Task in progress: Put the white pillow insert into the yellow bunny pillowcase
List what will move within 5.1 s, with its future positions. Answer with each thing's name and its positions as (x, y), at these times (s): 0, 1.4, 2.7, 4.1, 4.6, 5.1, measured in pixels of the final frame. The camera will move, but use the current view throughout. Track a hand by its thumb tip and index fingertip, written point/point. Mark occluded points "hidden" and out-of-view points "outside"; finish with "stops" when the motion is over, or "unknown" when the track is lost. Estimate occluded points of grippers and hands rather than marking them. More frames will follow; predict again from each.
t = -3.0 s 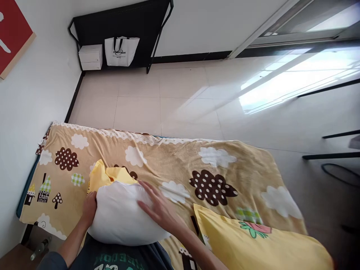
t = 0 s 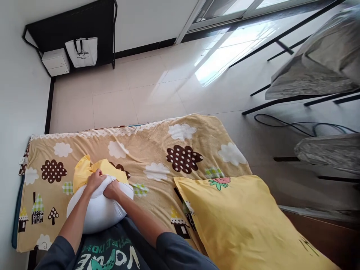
white pillow insert: (100, 208) (97, 204) (78, 192) (102, 194) (99, 176) (104, 173)
yellow bunny pillowcase: (97, 171) (91, 169) (90, 159) (97, 164) (81, 161) (83, 161)
left hand: (104, 176)/(102, 176) (95, 175)/(95, 177) (82, 168)/(86, 167) (83, 190)/(83, 187) (78, 185)/(80, 184) (85, 185)/(89, 187)
right hand: (98, 184)/(100, 181) (115, 202)/(117, 185) unknown

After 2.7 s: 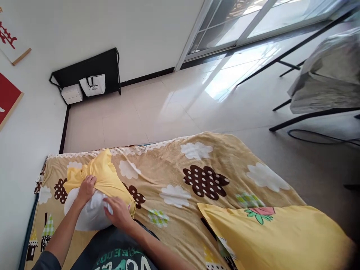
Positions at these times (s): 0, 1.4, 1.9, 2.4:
white pillow insert: (90, 210) (113, 214) (110, 195) (115, 192)
yellow bunny pillowcase: (101, 177) (108, 183) (93, 179) (95, 179)
left hand: (94, 185)/(97, 184) (95, 209)/(95, 207) (90, 204)/(91, 202) (97, 204)/(100, 207)

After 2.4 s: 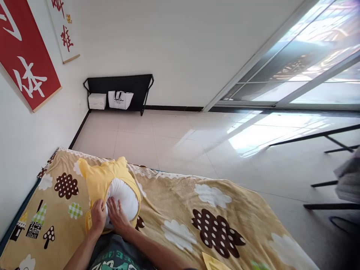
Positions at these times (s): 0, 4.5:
white pillow insert: (121, 201) (129, 207)
yellow bunny pillowcase: (106, 180) (127, 196)
left hand: (102, 205)/(104, 208) (97, 188)/(94, 191)
right hand: (108, 217)/(103, 202) (154, 197)/(151, 199)

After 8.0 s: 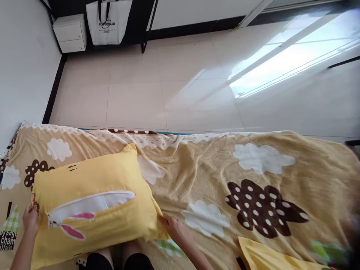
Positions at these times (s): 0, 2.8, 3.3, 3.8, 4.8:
white pillow insert: (93, 205) hidden (86, 221) (86, 209) (100, 230)
yellow bunny pillowcase: (94, 199) (89, 191) (92, 193) (93, 191) (94, 200)
right hand: (161, 215)/(165, 224) (129, 181)/(122, 179) (130, 154)/(130, 157) (140, 156)/(139, 159) (156, 242)/(156, 245)

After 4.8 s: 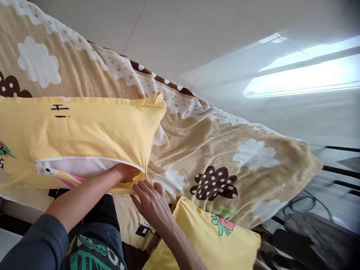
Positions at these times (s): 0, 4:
yellow bunny pillowcase: (79, 143) (110, 131)
left hand: (130, 177)/(137, 177) (95, 148)/(115, 132)
right hand: (135, 190)/(133, 193) (133, 223)/(125, 212)

